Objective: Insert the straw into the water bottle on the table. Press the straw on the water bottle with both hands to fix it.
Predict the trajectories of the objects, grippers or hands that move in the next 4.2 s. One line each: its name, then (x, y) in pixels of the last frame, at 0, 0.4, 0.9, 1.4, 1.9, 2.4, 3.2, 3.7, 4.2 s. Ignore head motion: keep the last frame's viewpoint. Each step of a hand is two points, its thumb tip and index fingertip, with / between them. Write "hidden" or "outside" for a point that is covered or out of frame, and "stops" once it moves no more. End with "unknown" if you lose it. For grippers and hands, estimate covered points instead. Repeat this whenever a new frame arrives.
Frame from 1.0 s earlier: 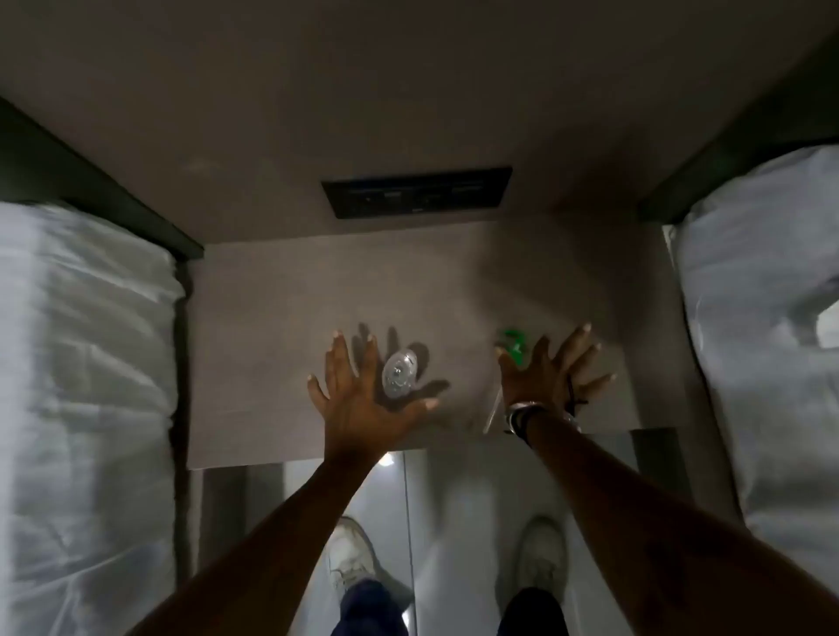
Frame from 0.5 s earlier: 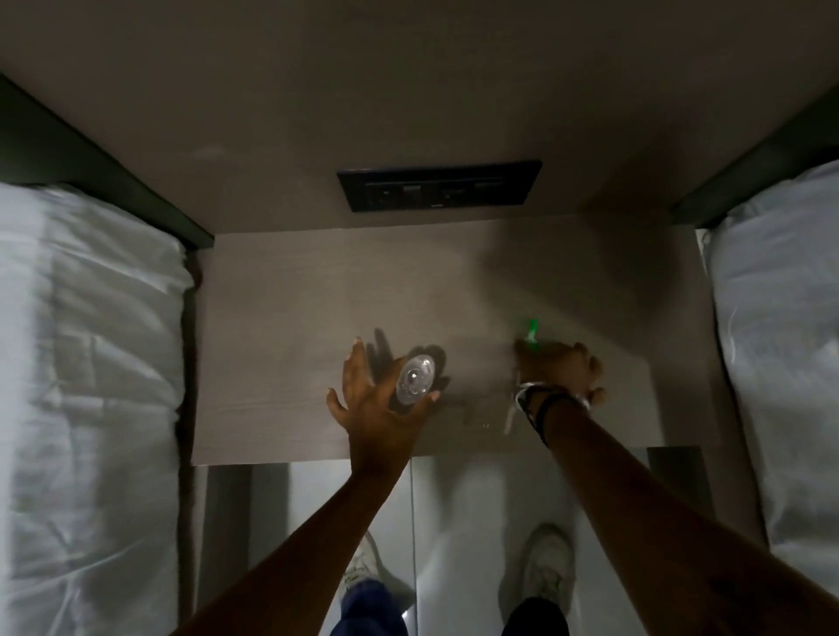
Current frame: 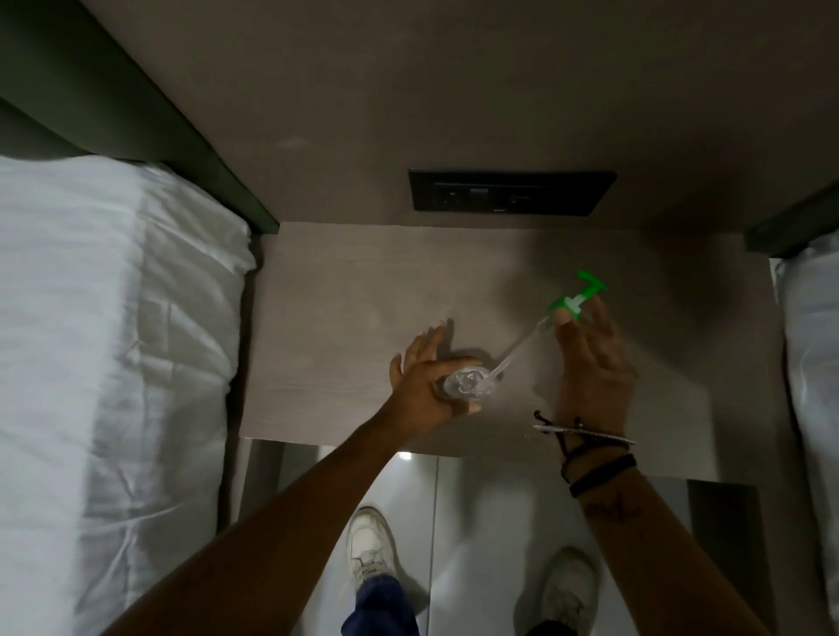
green pump dispenser with clear straw: (574, 300) (548, 312) (481, 380) (475, 384) (481, 374) stops
right hand: (557, 315)/(561, 304) (530, 328)/(543, 312) (473, 400)/(483, 375) (475, 404)/(476, 366) (455, 399)/(480, 366) (457, 412)/(473, 360) (471, 402)/(478, 364) (458, 398)/(491, 358) (469, 402)/(489, 359)

